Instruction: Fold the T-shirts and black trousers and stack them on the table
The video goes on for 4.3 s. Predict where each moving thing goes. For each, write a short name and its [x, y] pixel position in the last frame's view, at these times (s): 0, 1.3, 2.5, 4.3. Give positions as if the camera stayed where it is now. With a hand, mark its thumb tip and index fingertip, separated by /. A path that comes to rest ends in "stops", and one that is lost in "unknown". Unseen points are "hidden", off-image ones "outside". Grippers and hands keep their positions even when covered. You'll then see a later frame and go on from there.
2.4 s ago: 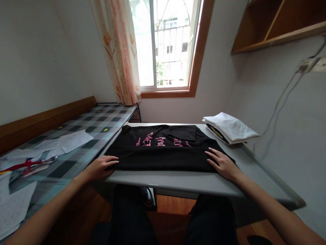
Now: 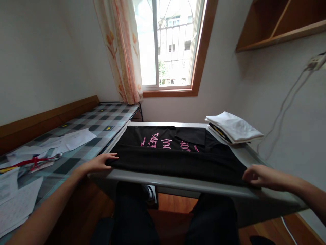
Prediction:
left hand: [111, 168]/[119, 159] [144, 128]/[144, 128] [124, 144]/[128, 142] [134, 147]/[128, 147]
right hand: [247, 177]/[243, 178] [199, 129]/[198, 128] [228, 153]/[223, 150] [224, 158]/[228, 157]

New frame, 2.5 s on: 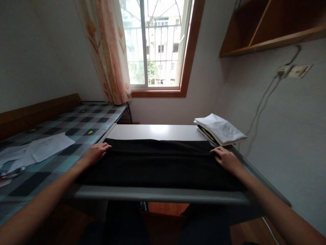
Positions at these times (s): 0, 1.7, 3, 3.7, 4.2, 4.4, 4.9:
left hand: [106, 152]/[111, 150] [119, 156]/[111, 155] [96, 152]/[95, 155] [92, 157]/[91, 160] [91, 157]/[88, 158] [92, 159]/[90, 159] [94, 159]/[91, 161]
right hand: [216, 156]/[211, 153] [213, 162]/[216, 160] [216, 156]/[216, 159] [216, 159]/[217, 164] stops

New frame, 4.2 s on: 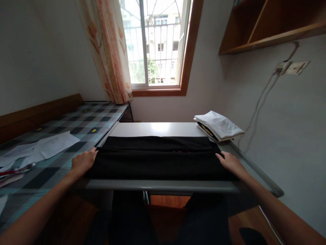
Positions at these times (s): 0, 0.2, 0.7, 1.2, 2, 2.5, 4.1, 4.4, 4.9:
left hand: [97, 152]/[95, 154] [98, 154]/[96, 154] [100, 154]/[97, 156] [113, 150]/[114, 144] [121, 150]/[125, 150] [119, 150]/[118, 153] [125, 158]/[116, 160] [119, 153]/[111, 156] [121, 151]/[124, 150]
right hand: [215, 154]/[217, 158] [215, 155]/[216, 158] [215, 155]/[217, 157] [204, 153]/[207, 148] [207, 151]/[200, 148] [209, 150]/[207, 150] [211, 155]/[215, 154] [212, 153]/[216, 153] [202, 155]/[198, 151]

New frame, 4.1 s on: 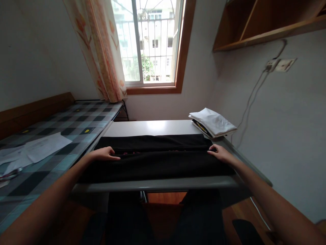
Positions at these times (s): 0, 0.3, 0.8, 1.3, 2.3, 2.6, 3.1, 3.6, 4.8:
black T-shirt with pink lettering: [154, 155] [155, 155] [155, 155] [156, 155] [156, 155] [156, 155] [154, 156] [153, 143] [153, 137]
left hand: [120, 159]/[110, 161] [113, 153]/[105, 158] [116, 151]/[119, 150] [110, 150]/[113, 152] [114, 158]/[112, 147] [113, 155]/[111, 148] [119, 138]/[115, 140] [121, 129]/[116, 129] [125, 136]/[121, 131]
right hand: [206, 151]/[210, 151] [207, 150]/[210, 150] [197, 152]/[193, 149] [201, 148]/[199, 149] [193, 156]/[190, 147] [193, 152]/[191, 147] [184, 136]/[186, 136] [177, 124]/[179, 125] [183, 134]/[185, 130]

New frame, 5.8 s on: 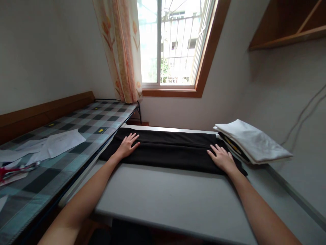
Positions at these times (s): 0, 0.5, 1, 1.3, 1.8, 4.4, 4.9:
black T-shirt with pink lettering: [169, 148] [169, 147] [169, 148] [169, 147] [170, 148] [177, 149] [184, 150]
left hand: [140, 144]/[139, 136] [153, 159]/[158, 148] [150, 152]/[151, 140] [145, 148]/[143, 140] [123, 138]/[120, 134] [145, 129]/[143, 130] [156, 157]/[160, 149]
right hand: [208, 151]/[211, 145] [194, 154]/[195, 146] [197, 152]/[198, 145] [199, 151]/[201, 145] [201, 151]/[204, 145] [202, 152]/[203, 145] [198, 149]/[197, 145]

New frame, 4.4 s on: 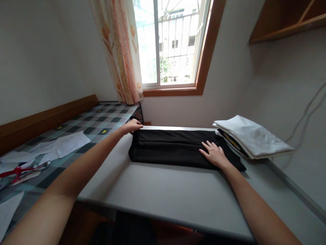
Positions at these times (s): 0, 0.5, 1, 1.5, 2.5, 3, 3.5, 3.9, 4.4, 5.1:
black T-shirt with pink lettering: [176, 146] [182, 147] stops
left hand: [144, 128]/[143, 129] [154, 155]/[158, 146] [138, 156]/[144, 153] [137, 156]/[141, 152] [138, 158]/[143, 157] [139, 157]/[144, 157] [138, 158]/[143, 157] [137, 158]/[142, 158] [135, 156]/[138, 156] [142, 155]/[143, 155]
right hand: [200, 149]/[202, 142] [196, 145]/[195, 142] [155, 134]/[158, 135] [154, 134]/[157, 133] [163, 137]/[164, 138] [163, 138]/[165, 139] [163, 139]/[165, 139] [163, 139]/[165, 138] [161, 138]/[163, 138] [159, 135]/[161, 132]

